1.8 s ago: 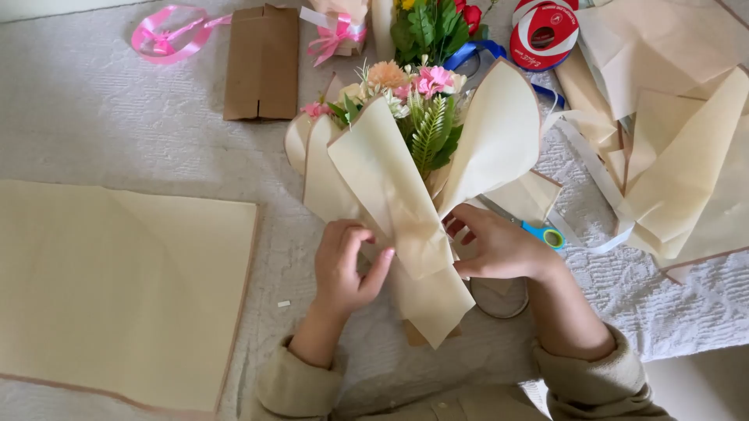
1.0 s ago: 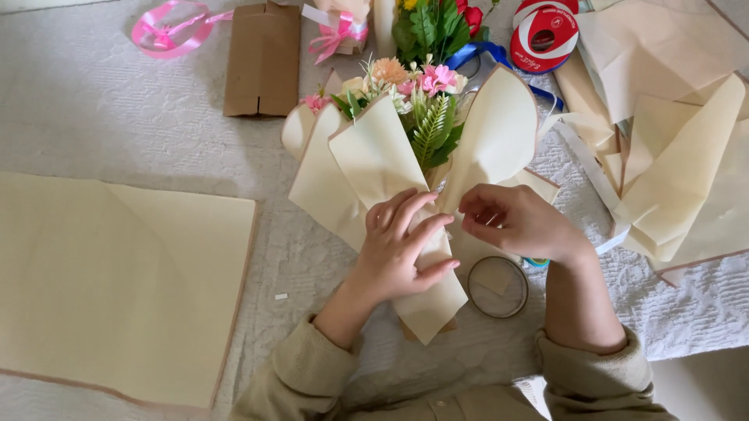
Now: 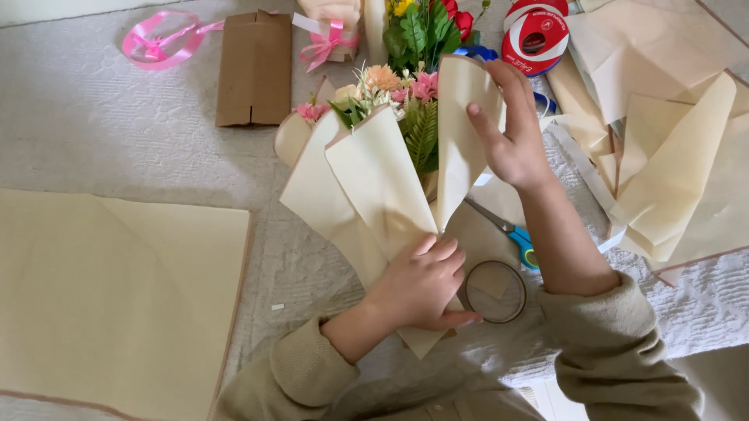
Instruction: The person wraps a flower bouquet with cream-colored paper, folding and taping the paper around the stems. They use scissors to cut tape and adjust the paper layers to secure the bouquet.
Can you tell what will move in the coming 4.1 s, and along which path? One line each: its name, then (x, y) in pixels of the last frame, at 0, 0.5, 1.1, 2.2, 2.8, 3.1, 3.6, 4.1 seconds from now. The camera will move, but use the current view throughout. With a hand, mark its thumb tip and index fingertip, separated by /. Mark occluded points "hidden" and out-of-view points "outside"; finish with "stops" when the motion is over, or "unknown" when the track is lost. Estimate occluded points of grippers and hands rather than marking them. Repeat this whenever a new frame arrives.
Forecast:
small folded cream paper sheet: (383, 187) (378, 188) (377, 183) (360, 180) (370, 164) (363, 171) (347, 183) (343, 184)
large creased cream paper sheet: (342, 213) (337, 213) (335, 212) (306, 186) (322, 190) (314, 191) (313, 199) (314, 200)
pink flower bouquet in cream wrapping: (419, 152) (418, 155) (415, 151) (402, 152) stops
left hand: (484, 319)/(445, 278) (484, 316)/(440, 285) (484, 315)/(455, 274) (406, 271)/(391, 210) (401, 258)/(389, 217) (412, 270)/(399, 226) (416, 274)/(417, 226) (415, 277)/(412, 223)
right hand: (474, 104)/(485, 67) (472, 57)/(480, 72) (548, 82)/(541, 88) (427, 233)/(416, 210) (433, 219)/(431, 197) (436, 227)/(429, 213) (437, 234)/(442, 227) (441, 247)/(455, 237)

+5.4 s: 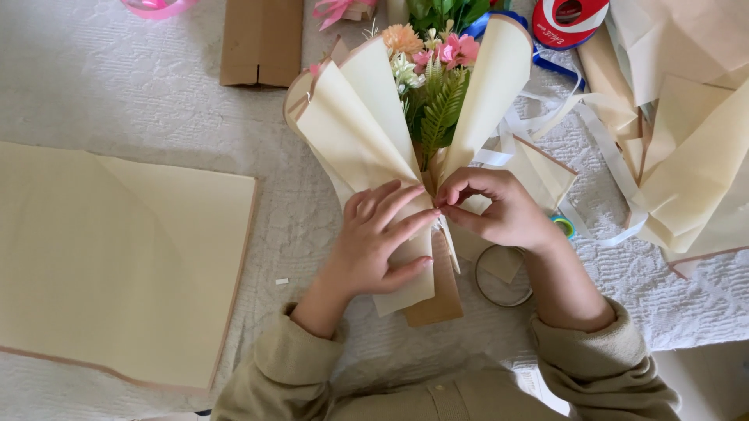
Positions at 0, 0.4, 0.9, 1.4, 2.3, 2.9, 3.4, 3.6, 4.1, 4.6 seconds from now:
small folded cream paper sheet: (365, 146) (365, 145) (363, 153) (380, 160) (399, 142) (610, 91) (584, 130) (574, 135) stops
large creased cream paper sheet: (398, 146) (400, 145) (404, 141) (406, 133) (356, 160) (395, 168) (413, 177) (424, 185) (403, 177) (393, 203)
left hand: (432, 258)/(439, 213) (431, 247)/(433, 201) (428, 242)/(405, 190) (428, 244)/(391, 195) (424, 245)/(377, 177) (428, 247)/(380, 177) (391, 222)/(379, 220) (391, 225)/(388, 225) (367, 208)/(364, 203) (377, 251)/(376, 238)
right hand: (442, 213)/(450, 205) (452, 209)/(452, 205) (431, 202)/(433, 187) (437, 195)/(440, 194) (444, 218)/(450, 217) (634, 155)/(659, 146) (599, 157)/(607, 150) (596, 145)/(610, 127) (462, 217)/(463, 185) (450, 229)/(455, 218)

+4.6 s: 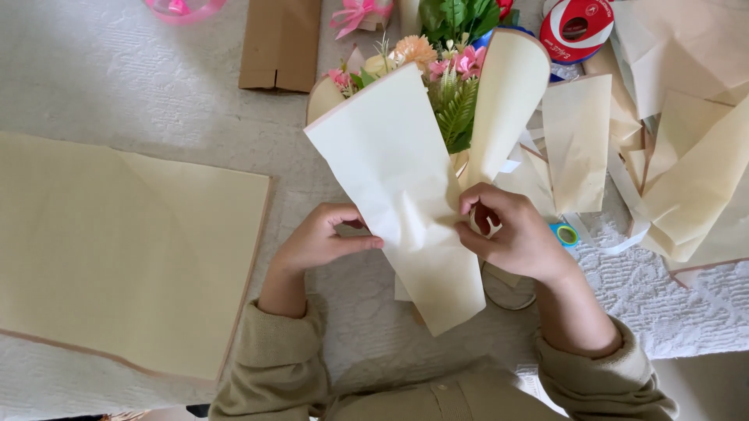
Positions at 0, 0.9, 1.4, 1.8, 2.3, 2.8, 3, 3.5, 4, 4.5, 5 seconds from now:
large creased cream paper sheet: (404, 201) (394, 170) (395, 168) (386, 168) (387, 173) (389, 172) (391, 166) (389, 170) (393, 204) (394, 178) (393, 196)
left hand: (387, 247)/(387, 234) (365, 203)/(360, 198) (366, 215)/(360, 203) (430, 250)/(428, 227) (432, 251)/(436, 209) (445, 213)/(440, 196) (448, 200)/(443, 194) (449, 218)/(443, 221) (458, 257)/(449, 261) (442, 232)/(438, 212) (441, 292)/(438, 216)
right hand: (458, 229)/(463, 218) (436, 200)/(430, 191) (437, 197)/(432, 187) (434, 203)/(428, 190) (465, 212)/(450, 196) (467, 194)/(452, 186) (466, 192)/(451, 183) (447, 185)/(442, 182) (442, 185)/(437, 186) (451, 230)/(445, 212) (455, 253)/(450, 242)

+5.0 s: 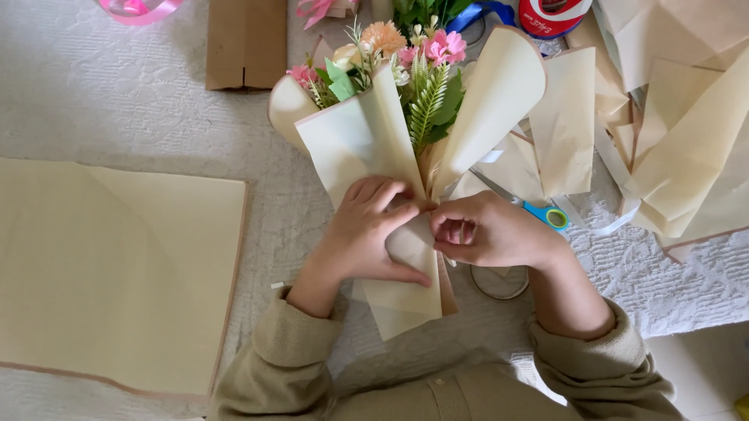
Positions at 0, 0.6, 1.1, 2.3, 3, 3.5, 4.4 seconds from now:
large creased cream paper sheet: (374, 193) (384, 200) (382, 196) (414, 185) stops
thin roll of clear tape: (500, 271) (500, 271) (500, 271) (500, 271) (500, 271) (497, 266) (448, 205)
left hand: (430, 289)/(421, 211) (427, 297)/(438, 209) (426, 294)/(430, 205) (547, 154)/(555, 145) (566, 163)/(567, 132) (495, 241)/(488, 234) (444, 208)/(445, 203)
right hand: (441, 248)/(435, 237) (461, 307)/(464, 297) (463, 230)/(456, 224) (551, 160)/(550, 155) (572, 156)/(568, 155) (557, 170)/(552, 167) (477, 199)/(464, 191)

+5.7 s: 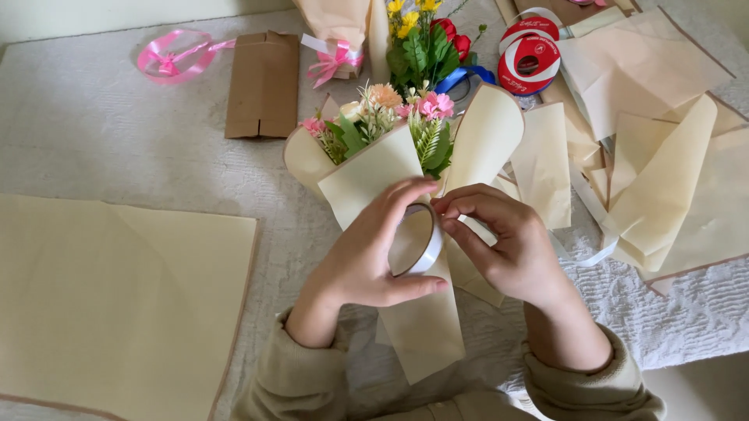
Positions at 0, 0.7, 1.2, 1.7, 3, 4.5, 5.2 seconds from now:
thin roll of clear tape: (414, 240) (408, 276) (445, 275) (488, 259) (478, 257) (497, 246) hidden
blue-handled scissors: (518, 244) (518, 244) (518, 244) (520, 244) (568, 253) (517, 259) (517, 259)
left hand: (446, 284)/(438, 185) (456, 262)/(421, 245) (473, 274)/(488, 233) (513, 260)/(521, 217) (484, 268)/(489, 207) (508, 264)/(521, 200) (475, 251)/(514, 211)
right hand: (449, 221)/(442, 221) (472, 223)/(473, 226) (492, 223)/(488, 223) (547, 257)/(533, 238) (608, 296)/(562, 251) (539, 214)/(523, 191) (526, 206)/(517, 201)

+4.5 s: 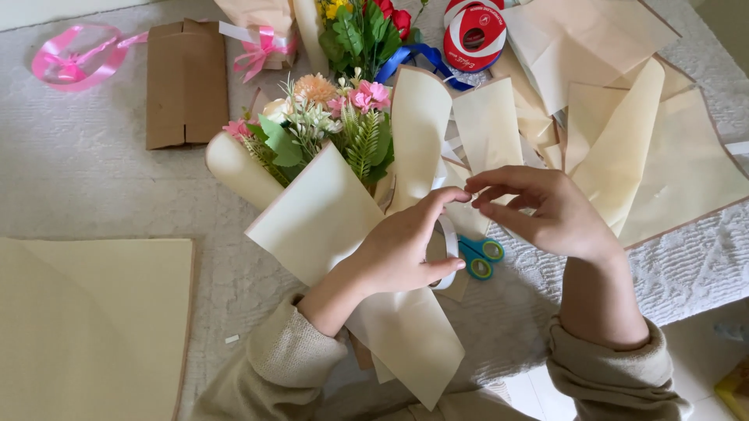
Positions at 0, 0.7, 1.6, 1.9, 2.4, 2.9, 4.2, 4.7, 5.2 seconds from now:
large creased cream paper sheet: (351, 257) (351, 257) (329, 278) (302, 266) (280, 248) (281, 234) (270, 230) stops
thin roll of clear tape: (440, 251) hidden (401, 271) stops
left hand: (456, 266)/(464, 197) (427, 251)/(460, 206) (321, 279)/(316, 286) (296, 259)/(298, 265) (294, 265)/(263, 232) (299, 248)/(282, 241) (343, 295)/(337, 255) (345, 291)/(338, 249) (341, 292)/(342, 256)
right hand: (485, 210)/(466, 186) (471, 201)/(462, 197) (366, 217)/(359, 178) (374, 199)/(382, 139) (339, 182)/(346, 123) (347, 220)/(355, 163) (333, 203)/(332, 146) (333, 205)/(336, 142) (317, 175)/(329, 112)

